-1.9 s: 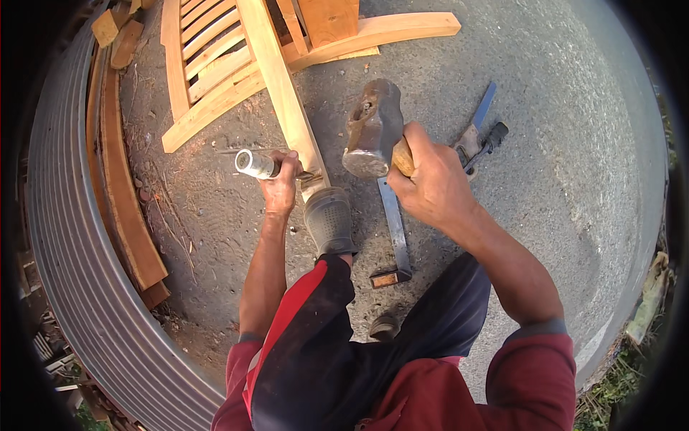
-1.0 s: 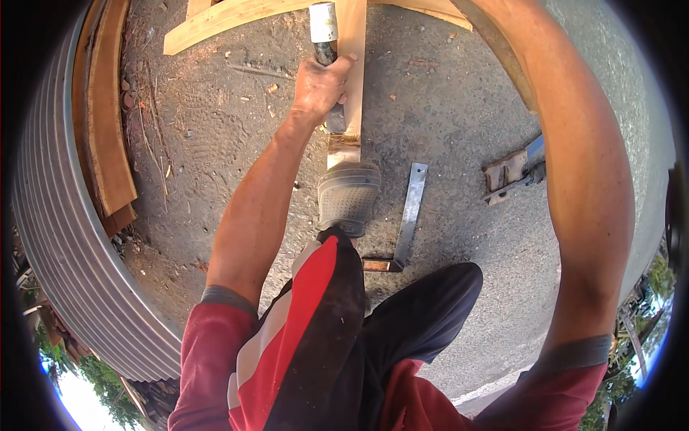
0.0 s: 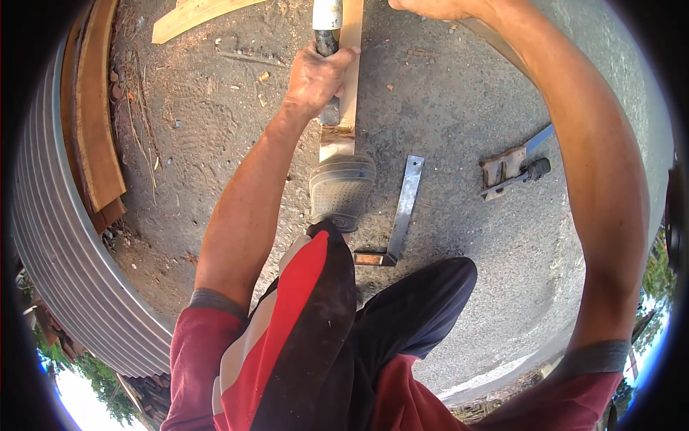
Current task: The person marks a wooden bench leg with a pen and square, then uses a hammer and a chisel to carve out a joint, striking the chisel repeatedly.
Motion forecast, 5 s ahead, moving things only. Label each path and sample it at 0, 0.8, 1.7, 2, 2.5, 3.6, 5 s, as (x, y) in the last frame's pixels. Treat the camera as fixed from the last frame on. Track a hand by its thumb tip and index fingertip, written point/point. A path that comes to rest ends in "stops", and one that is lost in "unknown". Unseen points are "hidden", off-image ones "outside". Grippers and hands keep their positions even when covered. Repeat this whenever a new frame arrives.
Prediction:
chisel with white-capped handle: (327, 56) (435, 106) (351, 53) (343, 52) (347, 58) (321, 193) (379, 162)
sledgehammer with wooden handle: (490, 38) (521, 204) (505, 37) (530, 84) (492, 45) (438, 214) (464, 250)
left hand: (357, 51)/(344, 58) (447, 115)/(432, 92) (394, 55)/(368, 51) (380, 43)/(357, 44) (384, 52)/(361, 49) (356, 194)/(342, 191) (396, 156)/(377, 157)
right hand: outside (507, 189)/(514, 177) outside outside outside (429, 224)/(439, 207) (455, 241)/(477, 236)

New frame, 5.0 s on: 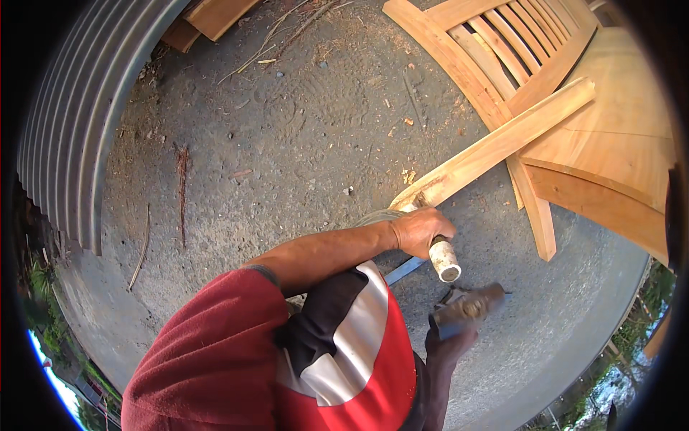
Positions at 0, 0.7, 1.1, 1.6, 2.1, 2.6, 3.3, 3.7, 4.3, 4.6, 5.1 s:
chisel with white-capped handle: (436, 241) (440, 235) (442, 262) (436, 249) (449, 240) (443, 235) (454, 249) (441, 246) (447, 244) (450, 244) (446, 233)
sledgehammer with wooden handle: (459, 321) (514, 396) (505, 353) (483, 348) (502, 359) (484, 309) (460, 336) (489, 354) (532, 394) (532, 391) (481, 294)
left hand: (449, 247)/(437, 238) (453, 247)/(441, 240) (441, 261)/(442, 254) (445, 259)/(441, 249) (449, 254)/(449, 243) (452, 245)/(445, 236) (451, 261)/(453, 252) (452, 255)/(443, 245) (450, 255)/(453, 246) (450, 253)/(453, 243) (454, 242)/(455, 230)
right hand: (459, 313)/(470, 317) (520, 363)/(521, 363) (494, 332)/(506, 335) (476, 330)/(485, 332) (504, 322)/(509, 324) (495, 306)/(505, 308) (444, 334)/(450, 338) (471, 345)/(482, 343) (566, 406)/(552, 407) (568, 396)/(557, 396) (500, 310)/(515, 307)

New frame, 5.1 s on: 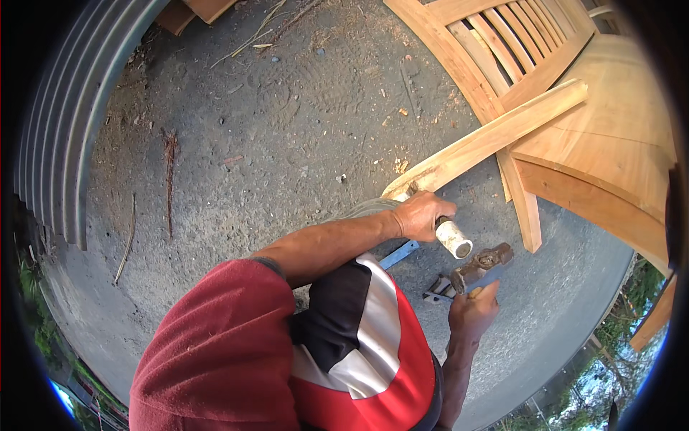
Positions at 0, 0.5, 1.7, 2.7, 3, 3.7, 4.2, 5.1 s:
chisel with white-capped handle: (440, 223) (444, 219) (447, 229) (446, 219) (444, 231) (451, 225) (442, 211) (440, 207)
sledgehammer with wooden handle: (476, 284) (519, 317) (505, 346) (550, 348) (493, 311) (513, 336) (537, 328) (488, 259)
right hand: (494, 300)/(509, 298) (521, 308)/(530, 311) (501, 328)/(512, 331) (557, 318)/(558, 326) (489, 300)/(499, 300) (510, 318)/(523, 319) (549, 302)/(549, 310) (478, 263)/(495, 260)

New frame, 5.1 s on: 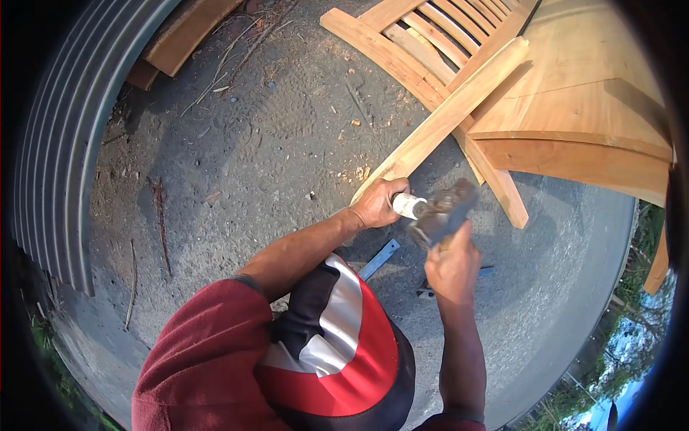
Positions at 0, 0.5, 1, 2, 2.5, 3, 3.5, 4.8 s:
chisel with white-capped handle: (395, 200) (389, 209) (372, 152) (395, 135) (394, 137) (387, 138) (397, 141) (395, 139)
sledgehammer with wooden handle: (447, 235) (438, 290) (422, 298) (495, 102) (446, 107) (443, 92) (494, 123) (508, 146)
left hand: (410, 209)/(403, 199) (403, 215)/(395, 208) (404, 148)/(392, 155) (414, 139)/(399, 129) (417, 144)/(399, 128) (405, 143)/(394, 131) (414, 145)/(401, 136) (418, 145)/(401, 137)
right hand: (439, 241)/(454, 234) (421, 284)/(429, 285) (408, 289)/(412, 290) (473, 98)/(479, 96) (450, 111)/(454, 97) (445, 104)/(448, 97) (475, 82)/(475, 87) (487, 104)/(492, 99)

